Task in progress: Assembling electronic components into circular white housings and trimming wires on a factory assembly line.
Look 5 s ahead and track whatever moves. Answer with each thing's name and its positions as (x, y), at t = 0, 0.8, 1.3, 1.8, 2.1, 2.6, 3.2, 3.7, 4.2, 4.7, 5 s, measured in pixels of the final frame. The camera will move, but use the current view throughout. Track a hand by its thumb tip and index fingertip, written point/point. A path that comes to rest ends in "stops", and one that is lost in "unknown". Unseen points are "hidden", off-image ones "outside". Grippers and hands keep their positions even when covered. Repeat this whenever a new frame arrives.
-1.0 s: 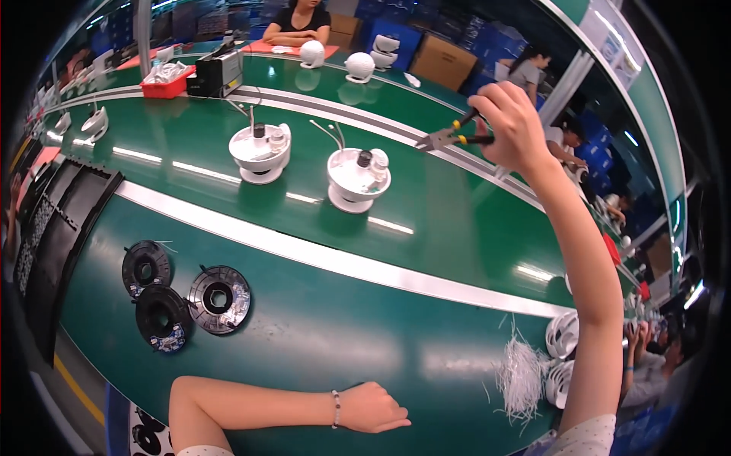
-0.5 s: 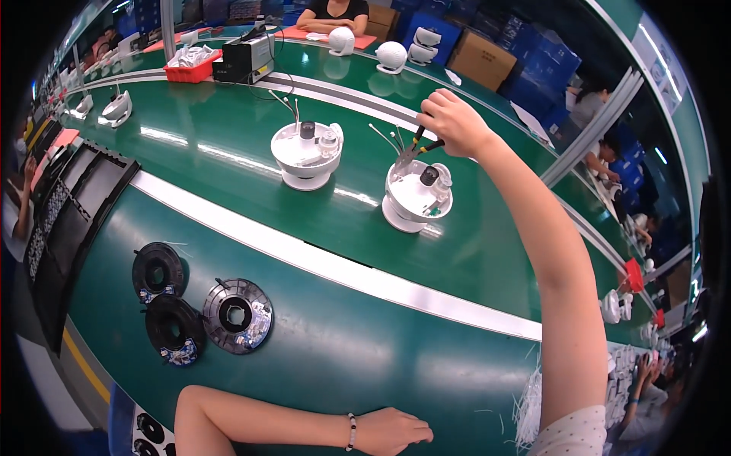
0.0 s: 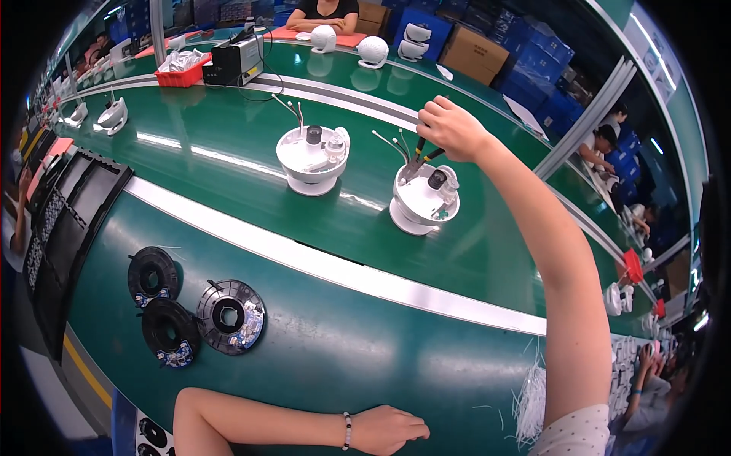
black and yellow cutting pliers: (421, 156) (465, 172) (409, 226) (417, 226) (445, 233) (499, 200) (434, 157) (452, 172) (433, 218) (413, 218) (428, 225)
thin white zip tie offcut: (369, 222) (440, 194) (383, 240) (393, 246) (419, 262) (496, 338) stops
thin white zip tie offcut: hidden hidden hidden hidden hidden hidden hidden (430, 194) (379, 241) (379, 241) (414, 253)
right hand: (444, 139)/(434, 134) (487, 160)/(480, 154) (430, 203)/(427, 197) (434, 206)/(435, 203) (464, 216)/(463, 215) (524, 182)/(501, 168) (458, 142)/(440, 131) (474, 159)/(467, 154) (454, 190)/(448, 184) (425, 195)/(413, 186) (439, 202)/(428, 195)

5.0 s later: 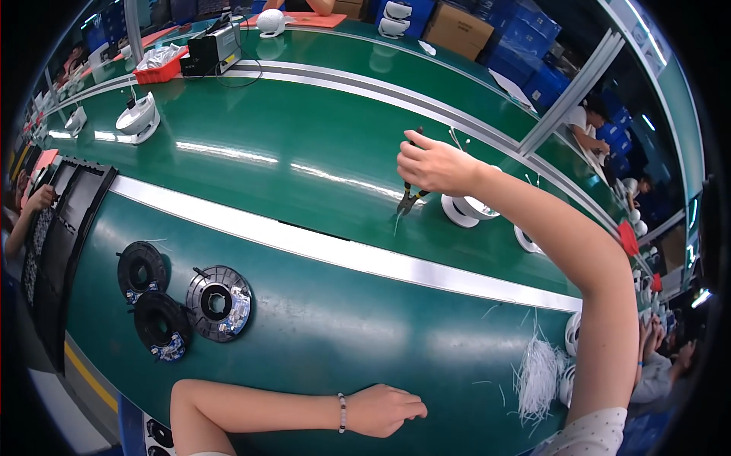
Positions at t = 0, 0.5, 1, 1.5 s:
black and yellow cutting pliers: (411, 195) (508, 267) (462, 397) (439, 437)
thin white zip tie offcut: (397, 225) (470, 298) (495, 319) (495, 319)
left hand: (402, 413)/(418, 414) (395, 409)/(417, 411) (375, 375)/(397, 362) (357, 334)/(372, 309)
right hand: (422, 172)/(411, 165) (518, 245)/(519, 241) (464, 402)/(475, 375) (464, 416)/(483, 394)

